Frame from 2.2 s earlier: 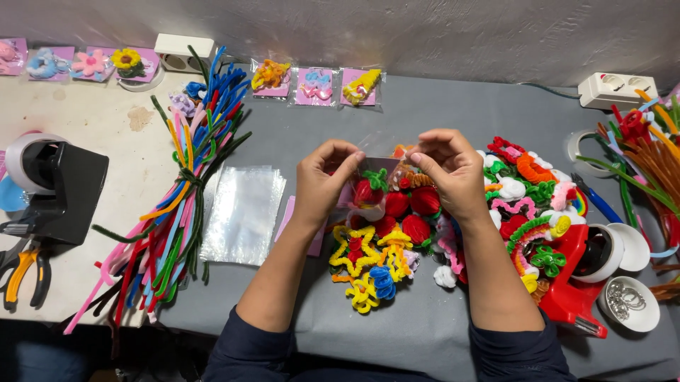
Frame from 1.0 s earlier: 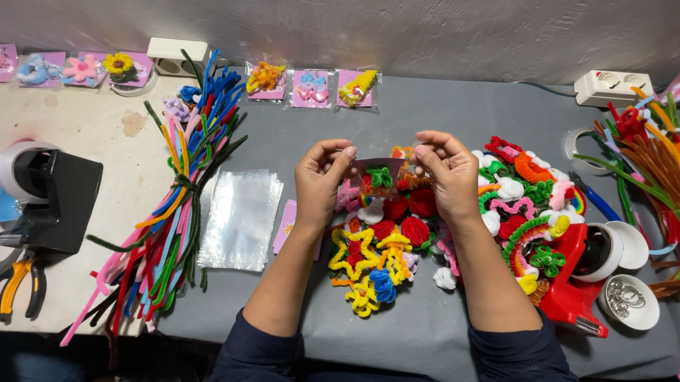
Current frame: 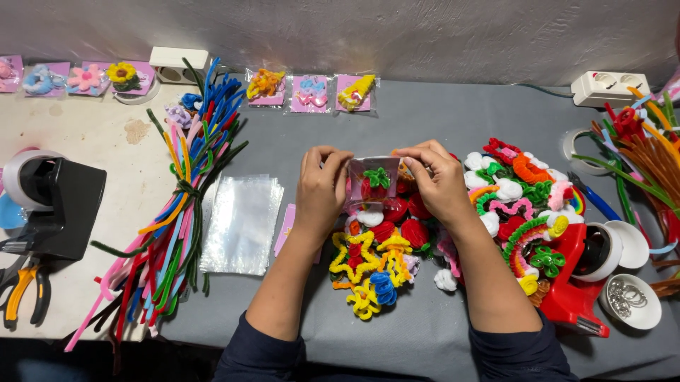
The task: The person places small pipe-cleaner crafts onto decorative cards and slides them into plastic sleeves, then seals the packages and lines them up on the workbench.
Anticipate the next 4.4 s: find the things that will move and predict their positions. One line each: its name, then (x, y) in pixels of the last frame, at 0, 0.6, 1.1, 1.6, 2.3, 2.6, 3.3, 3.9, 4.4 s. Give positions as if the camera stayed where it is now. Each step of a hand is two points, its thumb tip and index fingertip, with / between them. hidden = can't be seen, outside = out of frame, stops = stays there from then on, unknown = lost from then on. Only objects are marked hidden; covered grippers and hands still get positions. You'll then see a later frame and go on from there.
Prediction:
strawberry craft on pink card in clear sleeve: (374, 180) (377, 185) (363, 185) (365, 190) (363, 185) (365, 185) (357, 191) (362, 212) (364, 182)
left hand: (344, 162)/(351, 157) (357, 168)/(356, 161) (339, 160)/(342, 159) (345, 159)/(345, 166) (340, 166)/(343, 161) (349, 163)/(345, 160) (344, 161)/(348, 161) (372, 195)/(383, 188) (357, 169)/(354, 153)
right hand: (406, 158)/(395, 150) (409, 155)/(399, 152) (399, 162)/(392, 156) (397, 161)/(390, 157) (399, 163)/(392, 157) (394, 169)/(388, 162) (392, 178)/(386, 173) (385, 189)/(380, 185) (392, 175)/(390, 171)

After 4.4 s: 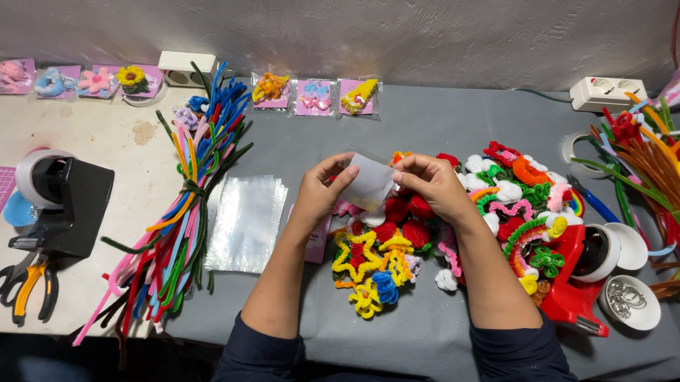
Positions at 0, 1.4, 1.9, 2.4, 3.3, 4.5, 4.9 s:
strawberry craft on pink card in clear sleeve: (367, 183) (386, 183) (386, 182) (388, 184) (390, 181) (393, 170) (397, 172)
left hand: (360, 169)/(357, 154) (363, 177)/(363, 180) (357, 178)/(360, 184) (362, 179)/(362, 185) (363, 177)/(363, 180) (367, 171)/(370, 168) (372, 177)/(375, 173)
right hand: (394, 176)/(392, 172) (448, 181)/(443, 164) (626, 329)/(628, 322) (593, 330)/(590, 323) (586, 343)/(588, 340) (405, 177)/(406, 181) (401, 169)/(401, 173)

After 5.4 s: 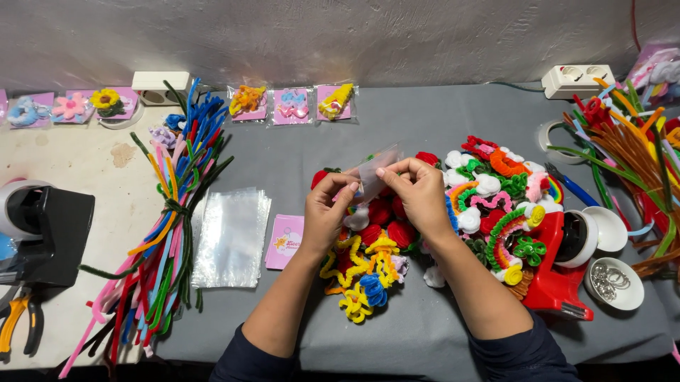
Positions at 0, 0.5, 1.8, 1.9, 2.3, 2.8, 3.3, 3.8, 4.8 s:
strawberry craft on pink card in clear sleeve: (372, 176) (359, 166) (348, 168) (349, 166) (360, 181) (367, 175) (400, 97) (384, 107) (371, 99)
left hand: (354, 181)/(357, 181) (325, 169)/(329, 170) (358, 188)/(347, 167) (360, 194)/(347, 171) (365, 207)/(355, 177) (363, 198)/(359, 174) (310, 165)/(317, 160) (307, 170)/(315, 166) (308, 171)/(316, 167)
right hand: (378, 174)/(383, 175) (401, 158)/(403, 153) (381, 181)/(380, 171) (382, 180)/(380, 171) (392, 163)/(393, 149) (395, 156)/(388, 159) (421, 76)/(422, 72) (403, 91)/(403, 90) (372, 117)/(380, 88)

